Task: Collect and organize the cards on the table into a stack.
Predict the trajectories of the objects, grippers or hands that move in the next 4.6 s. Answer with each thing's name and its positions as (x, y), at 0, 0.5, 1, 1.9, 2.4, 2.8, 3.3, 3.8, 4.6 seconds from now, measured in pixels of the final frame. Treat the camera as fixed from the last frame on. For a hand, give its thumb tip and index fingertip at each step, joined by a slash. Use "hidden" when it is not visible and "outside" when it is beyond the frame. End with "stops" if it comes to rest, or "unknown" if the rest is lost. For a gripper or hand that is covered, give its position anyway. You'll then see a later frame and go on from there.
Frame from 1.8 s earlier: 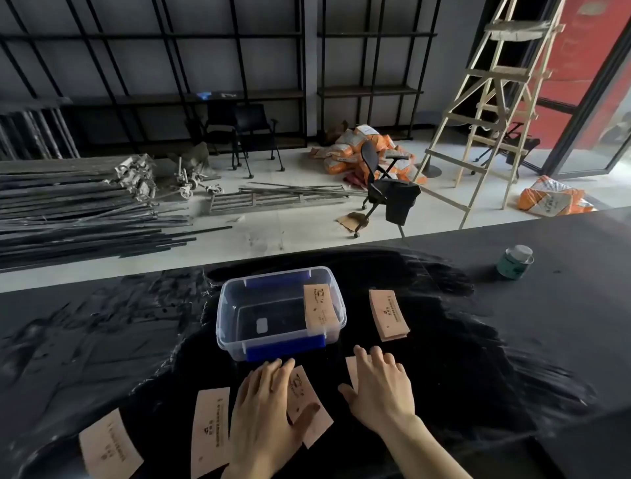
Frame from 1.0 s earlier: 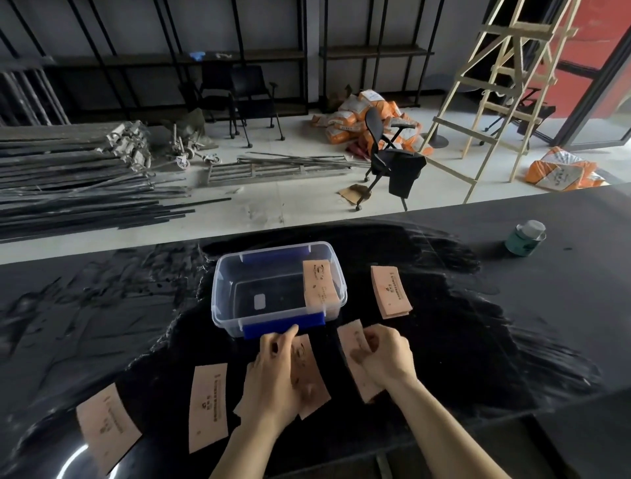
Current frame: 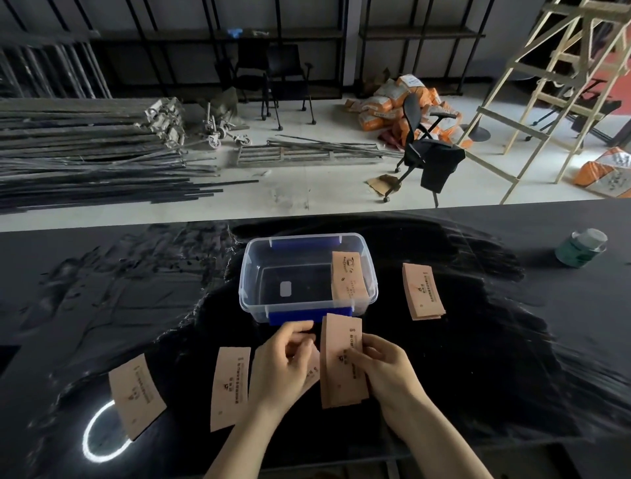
brown printed card: (343, 359) (345, 357) (321, 355) (306, 354) (288, 353) (284, 353) (283, 351) (276, 341) (301, 317)
brown printed card: (308, 371) (299, 367) (290, 350) hidden hidden hidden hidden hidden hidden
brown printed card: (230, 387) (230, 387) (230, 387) (240, 382) (265, 356) hidden hidden hidden hidden
brown printed card: (136, 395) (136, 395) (136, 395) (136, 395) (136, 395) (136, 387) (137, 378) (208, 330) (271, 305)
left hand: (308, 339)/(313, 322) (305, 374)/(297, 338) (292, 346)/(293, 334) (240, 364)/(227, 338) (263, 342)/(253, 323) (181, 361)/(151, 351) (144, 376)/(118, 378) (208, 323)/(189, 299) (269, 302)/(266, 284)
right hand: (347, 354)/(345, 341) (348, 349)/(346, 338) (324, 351)/(319, 341) (310, 350)/(308, 339) (293, 347)/(290, 337) (290, 345)/(289, 336) (289, 345)/(288, 334) (284, 334)/(281, 326) (307, 315)/(304, 304)

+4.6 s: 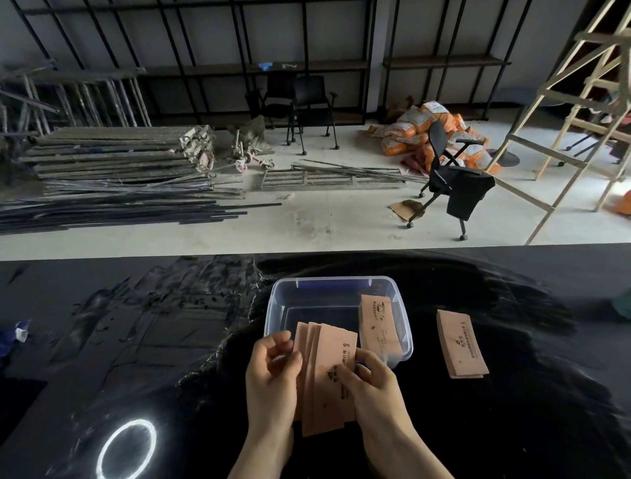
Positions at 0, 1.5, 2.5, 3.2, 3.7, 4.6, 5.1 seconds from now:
brown printed card: (331, 378) (464, 336) (484, 352) (483, 357) (479, 356) (483, 353) (466, 360)
small pile of brown cards: (461, 344) (469, 374) hidden hidden hidden hidden hidden
left hand: (297, 357)/(294, 337) (460, 343)/(433, 320) (476, 377)/(476, 336) (464, 333)/(469, 351) (457, 327)/(466, 350) (483, 376)/(472, 338) (471, 375)/(463, 339)
right hand: (337, 372)/(334, 359) (471, 343)/(475, 328) (527, 342)/(482, 338) (495, 345)/(476, 349) (523, 345)/(480, 349) (545, 329)/(496, 325) (499, 339)/(488, 347)

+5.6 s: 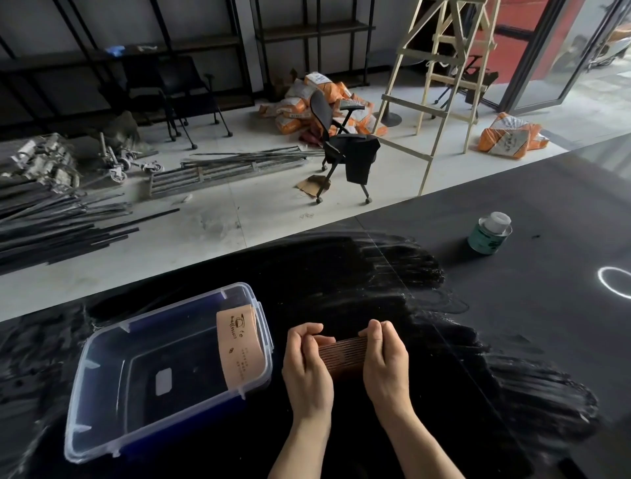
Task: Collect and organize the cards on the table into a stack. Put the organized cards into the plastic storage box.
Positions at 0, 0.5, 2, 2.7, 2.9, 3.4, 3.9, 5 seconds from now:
brown printed card: (342, 356) (344, 359) (322, 316) (163, 332) (142, 343) (160, 366) (166, 369) (183, 382)
stack of brown cards with cup logo: (241, 346) (241, 346) (241, 346) (241, 346) (241, 346) (242, 350) (241, 356) (255, 365)
left hand: (305, 336)/(321, 328) (302, 340)/(318, 334) (327, 329)/(321, 306) (159, 326)/(164, 329) (134, 341)/(142, 342) (156, 359)/(149, 370) (159, 365)/(156, 376) (176, 377)/(165, 380)
right hand: (374, 321)/(361, 338) (378, 327)/(363, 344) (335, 319)/(325, 304) (204, 319)/(193, 332) (176, 408)/(177, 393) (200, 443)/(190, 439) (177, 446)/(190, 441) (242, 370)/(238, 349)

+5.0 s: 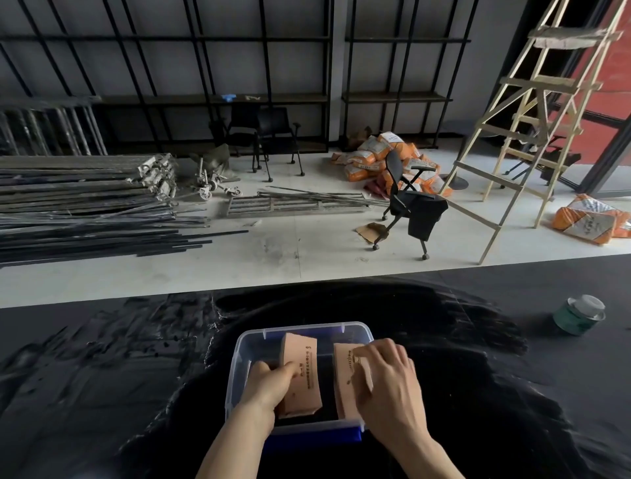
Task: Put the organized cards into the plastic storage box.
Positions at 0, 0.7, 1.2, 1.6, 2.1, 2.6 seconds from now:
brown printed card: (300, 375) (320, 380) (322, 383) stops
left hand: (299, 369)/(284, 371) (320, 371)/(312, 383) (310, 375)/(307, 380) (310, 383)/(305, 372) (303, 387)/(305, 385) (307, 390)/(313, 386)
right hand: (356, 377)/(352, 359) (381, 378)/(377, 339) (380, 374)/(377, 340) stops

